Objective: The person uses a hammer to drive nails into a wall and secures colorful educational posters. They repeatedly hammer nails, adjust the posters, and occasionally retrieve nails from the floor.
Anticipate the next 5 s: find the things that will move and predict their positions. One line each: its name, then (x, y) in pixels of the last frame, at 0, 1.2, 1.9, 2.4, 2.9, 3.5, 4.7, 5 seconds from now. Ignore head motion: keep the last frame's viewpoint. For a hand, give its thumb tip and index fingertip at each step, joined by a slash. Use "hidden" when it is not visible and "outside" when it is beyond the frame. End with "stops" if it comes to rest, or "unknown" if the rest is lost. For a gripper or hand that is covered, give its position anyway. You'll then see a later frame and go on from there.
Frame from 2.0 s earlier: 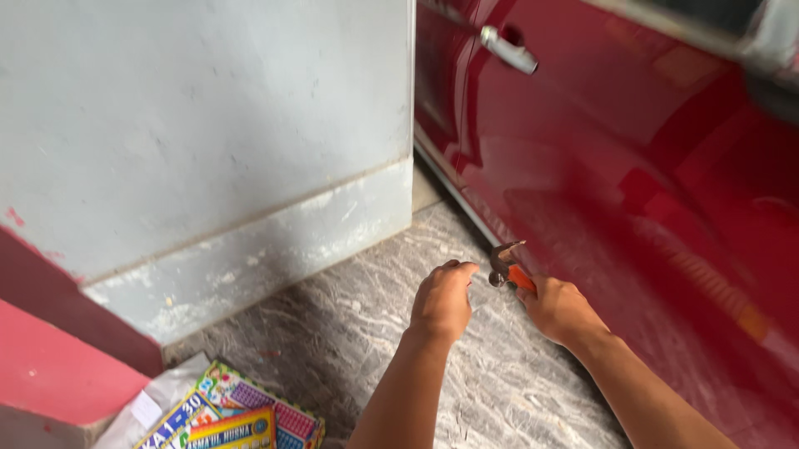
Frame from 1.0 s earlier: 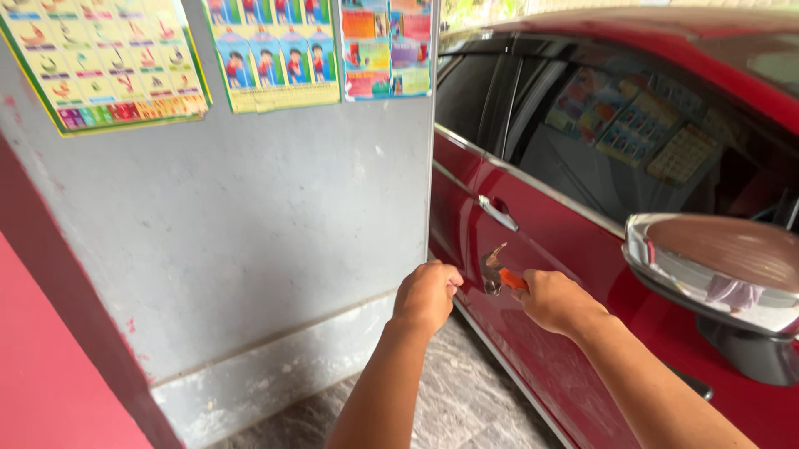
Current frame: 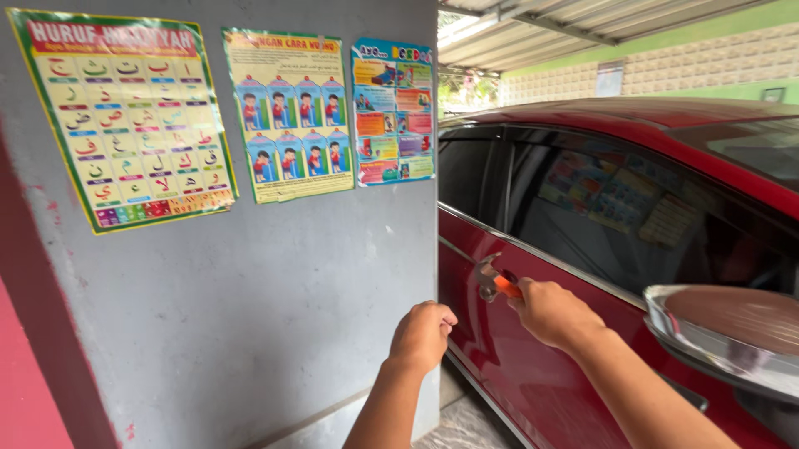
claw hammer with orange and black handle: (507, 287) (497, 238) (471, 212) (464, 202) (467, 186) (458, 183) stops
small metal nail: hidden (435, 259) (418, 229) (414, 214) hidden hidden hidden hidden
left hand: (443, 323)/(451, 322) (432, 256)/(438, 256) (418, 230)/(422, 231) (416, 216)/(417, 215) (422, 195)/(424, 194) (423, 185)/(423, 185) (436, 179)/(439, 179) (438, 174)/(442, 173)
right hand: (509, 299)/(522, 296) (501, 246)/(508, 245) (473, 218)/(481, 224) (466, 206)/(474, 210) (469, 190)/(475, 193) (460, 186)/(465, 192) (458, 180)/(464, 184) (457, 181)/(463, 186)

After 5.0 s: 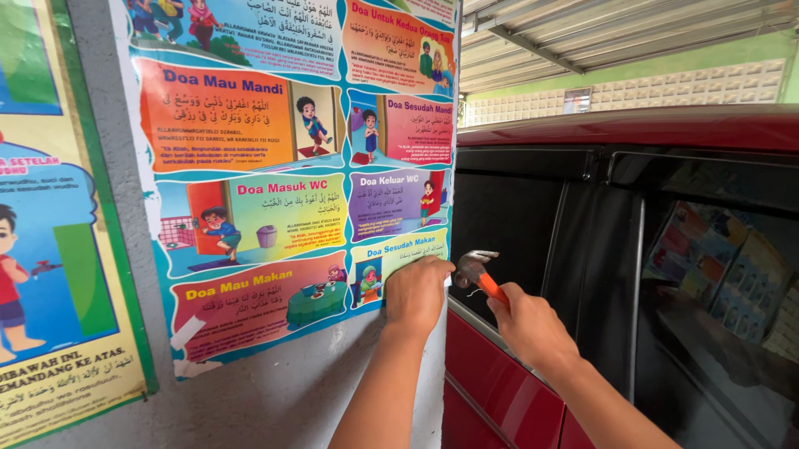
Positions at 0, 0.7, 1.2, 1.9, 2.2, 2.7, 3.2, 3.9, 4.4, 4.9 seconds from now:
claw hammer with orange and black handle: (492, 288) (492, 290) (492, 290) (496, 276) (498, 273) (507, 277) (510, 286) (495, 277) (482, 285) (486, 311)
left hand: (439, 275)/(450, 270) (436, 271)/(444, 269) (428, 282)/(433, 277) (440, 287)/(445, 281) (443, 286)/(447, 283) (444, 278)/(453, 274) (432, 283)/(441, 279) (423, 283)/(428, 279) (424, 286)/(429, 283) (425, 285)/(430, 285)
right hand: (492, 302)/(502, 308) (492, 302)/(502, 306) (494, 304)/(503, 308) (495, 289)/(506, 296) (499, 287)/(507, 292) (508, 290)/(517, 296) (510, 300)/(519, 303) (494, 291)/(503, 296) (479, 294)/(486, 300) (477, 310)/(485, 321)

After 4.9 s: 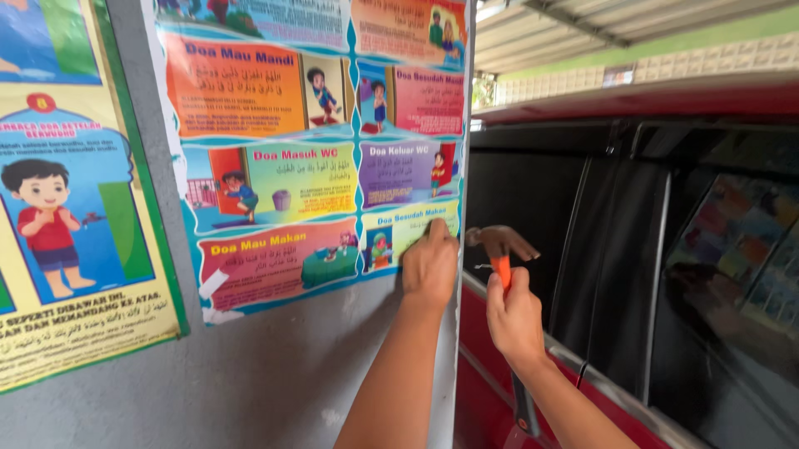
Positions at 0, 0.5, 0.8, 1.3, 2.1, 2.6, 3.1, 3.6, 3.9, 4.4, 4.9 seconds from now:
claw hammer with orange and black handle: (503, 277) (491, 290) (488, 290) (488, 288) (492, 290) (488, 288) (505, 291) (499, 289) (508, 292) (492, 290) (496, 294)
right hand: (494, 275)/(502, 287) (484, 286)/(487, 297) (481, 286)/(485, 300) (481, 285)/(485, 296) (485, 286)/(489, 302) (481, 288)/(485, 298) (496, 285)/(494, 298) (491, 285)/(489, 297) (498, 285)/(496, 297) (486, 289)/(485, 299) (491, 293)/(492, 309)

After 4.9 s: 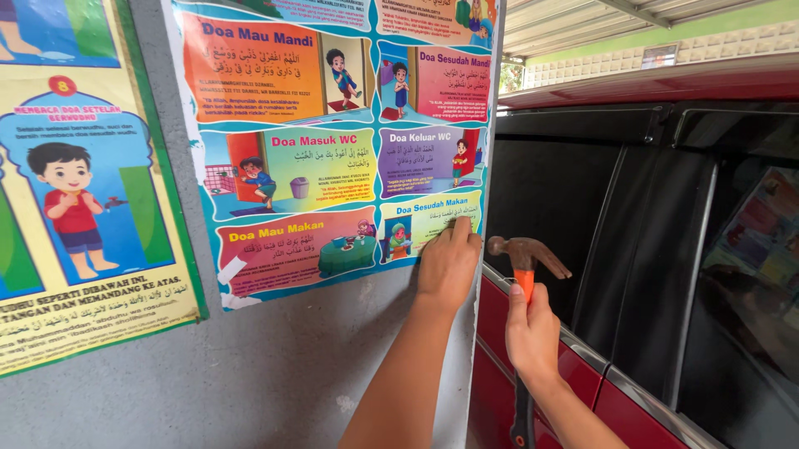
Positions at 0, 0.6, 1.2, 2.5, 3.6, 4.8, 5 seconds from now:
claw hammer with orange and black handle: (523, 288) (518, 300) (505, 303) (564, 346) outside outside outside
left hand: (467, 250)/(469, 245) (442, 278)/(444, 276) (409, 314)/(416, 271) (415, 380)/(428, 337) outside outside outside
right hand: (518, 286)/(518, 304) (509, 297)/(507, 309) (495, 302)/(495, 314) (551, 347)/(559, 361) outside outside outside

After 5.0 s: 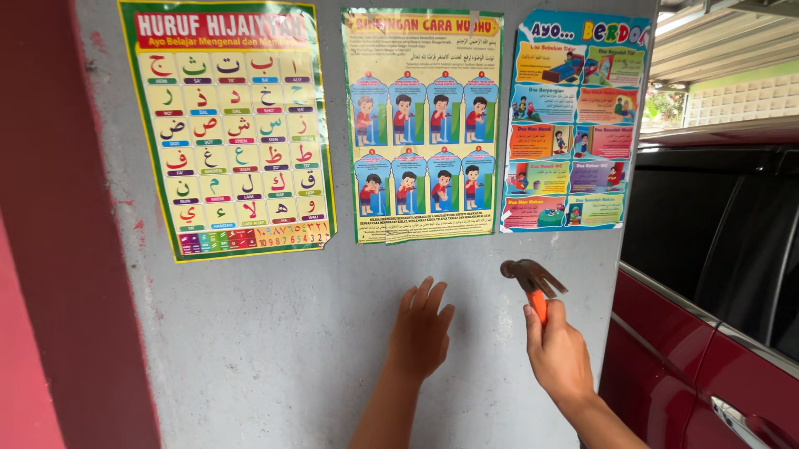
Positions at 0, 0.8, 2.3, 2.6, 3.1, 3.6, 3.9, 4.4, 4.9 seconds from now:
claw hammer with orange and black handle: (538, 306) (574, 388) outside outside hidden hidden hidden hidden hidden
left hand: (442, 329)/(450, 309) (412, 439)/(424, 405) outside outside outside unknown
right hand: (527, 311)/(543, 318) (559, 397)/(580, 413) outside outside unknown

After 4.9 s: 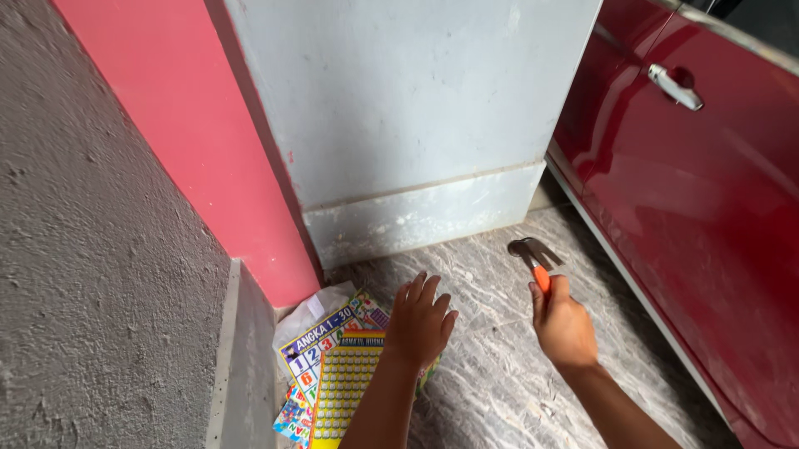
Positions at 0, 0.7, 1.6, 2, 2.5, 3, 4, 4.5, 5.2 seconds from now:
claw hammer with orange and black handle: (542, 278) (484, 372) (488, 417) (489, 414) (489, 412) (480, 411) (482, 422) (476, 422) (496, 424)
yellow Asma'ul Husna poster: (346, 392) (346, 392) (346, 392) (346, 392) (346, 392) (346, 392) (361, 396) (359, 393) (375, 400)
left hand: (455, 312)/(444, 299) (425, 393)/(420, 379) (455, 428)/(450, 417) (454, 432)/(451, 418) (431, 421)/(431, 408) (410, 412)/(406, 396) (404, 437)/(398, 412) (408, 438)/(402, 411) (429, 429)/(426, 409)
right hand: (533, 286)/(549, 287) (477, 381)/(488, 386) (483, 420)/(492, 421) (485, 422)/(492, 422) (485, 421)/(494, 420) (479, 420)/(487, 419) (483, 431)/(492, 426) (477, 432)/(485, 424) (494, 434)/(503, 429)

